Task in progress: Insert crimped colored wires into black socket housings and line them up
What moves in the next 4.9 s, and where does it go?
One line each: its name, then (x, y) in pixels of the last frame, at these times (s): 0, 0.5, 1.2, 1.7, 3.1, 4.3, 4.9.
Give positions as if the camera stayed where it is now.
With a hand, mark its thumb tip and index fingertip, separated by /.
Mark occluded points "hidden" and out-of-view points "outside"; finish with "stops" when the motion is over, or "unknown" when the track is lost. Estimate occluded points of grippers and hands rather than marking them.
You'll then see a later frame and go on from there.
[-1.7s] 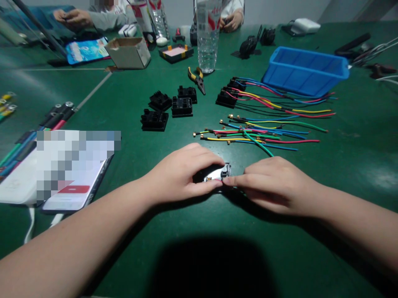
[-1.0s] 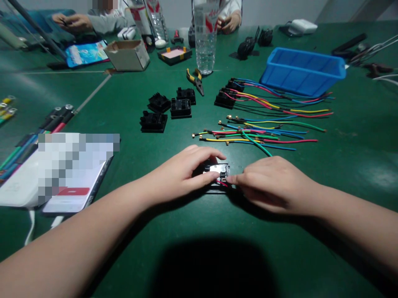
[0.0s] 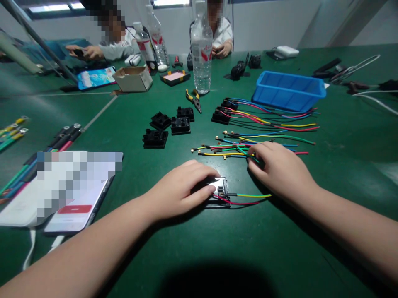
right hand: (252, 161)/(250, 159) (249, 163)/(247, 162) (244, 165)/(235, 162) (247, 161)/(244, 159) (248, 161)/(244, 160) (244, 169)/(240, 169) (244, 169)/(237, 165)

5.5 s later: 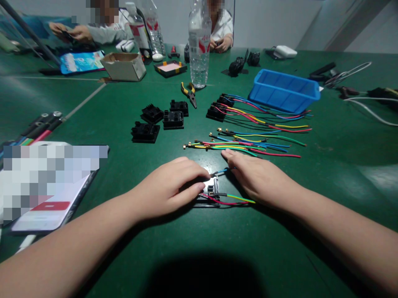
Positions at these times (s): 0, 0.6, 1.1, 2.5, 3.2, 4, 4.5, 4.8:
blue crimped wire: (223, 171) (222, 169) (223, 165) (235, 152) (232, 175) (232, 165) stops
left hand: (203, 186)/(211, 181) (203, 186)/(211, 182) (202, 187)/(210, 181) (209, 200)/(211, 182) stops
right hand: (234, 170)/(221, 160) (234, 169)/(223, 158) (235, 169)/(225, 158) (242, 163)/(235, 159) (242, 178)/(249, 185) (238, 168)/(247, 176) stops

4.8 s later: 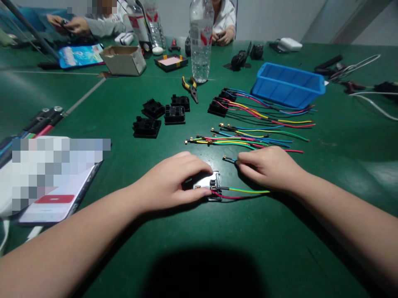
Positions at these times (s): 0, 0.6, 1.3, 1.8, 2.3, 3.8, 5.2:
blue crimped wire: (233, 160) (232, 159) (232, 160) (233, 162) (233, 160) (231, 171) (229, 183)
right hand: (240, 165)/(247, 172) (238, 162)/(247, 169) (240, 165)/(248, 171) (241, 168)/(249, 173) (236, 163)/(251, 172) (230, 176)/(249, 184) (233, 186)/(248, 192)

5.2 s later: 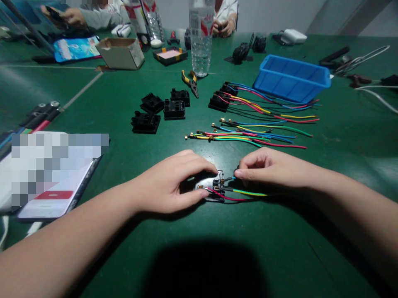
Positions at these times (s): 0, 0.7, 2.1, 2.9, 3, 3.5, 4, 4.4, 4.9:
black socket housing with red and yellow-green wires: (211, 185) (214, 189) (215, 195) (214, 192) (213, 193) (214, 190) stops
left hand: (207, 193)/(218, 177) (205, 197)/(220, 183) (212, 202)/(226, 189) (213, 200)/(226, 187) (212, 199)/(226, 186) (212, 197)/(220, 185) (214, 199)/(218, 186) (214, 198)/(221, 184) (213, 197)/(222, 184)
right hand: (234, 182)/(250, 188) (235, 182)/(251, 188) (235, 188)/(251, 190) (237, 189)/(252, 190) (236, 188)/(252, 188) (238, 188)/(256, 187) (239, 190)/(254, 190) stops

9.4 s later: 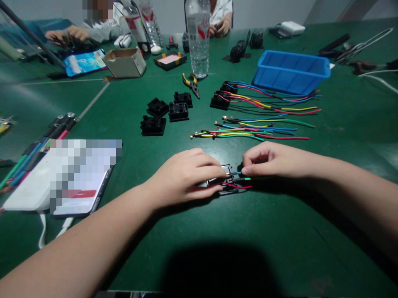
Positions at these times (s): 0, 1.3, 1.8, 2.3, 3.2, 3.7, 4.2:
left hand: (221, 188)/(226, 178) (222, 188)/(226, 178) (221, 188)/(226, 179) (221, 187)/(227, 178) (219, 188)/(229, 179) (199, 169)/(202, 169) (198, 170)/(200, 171)

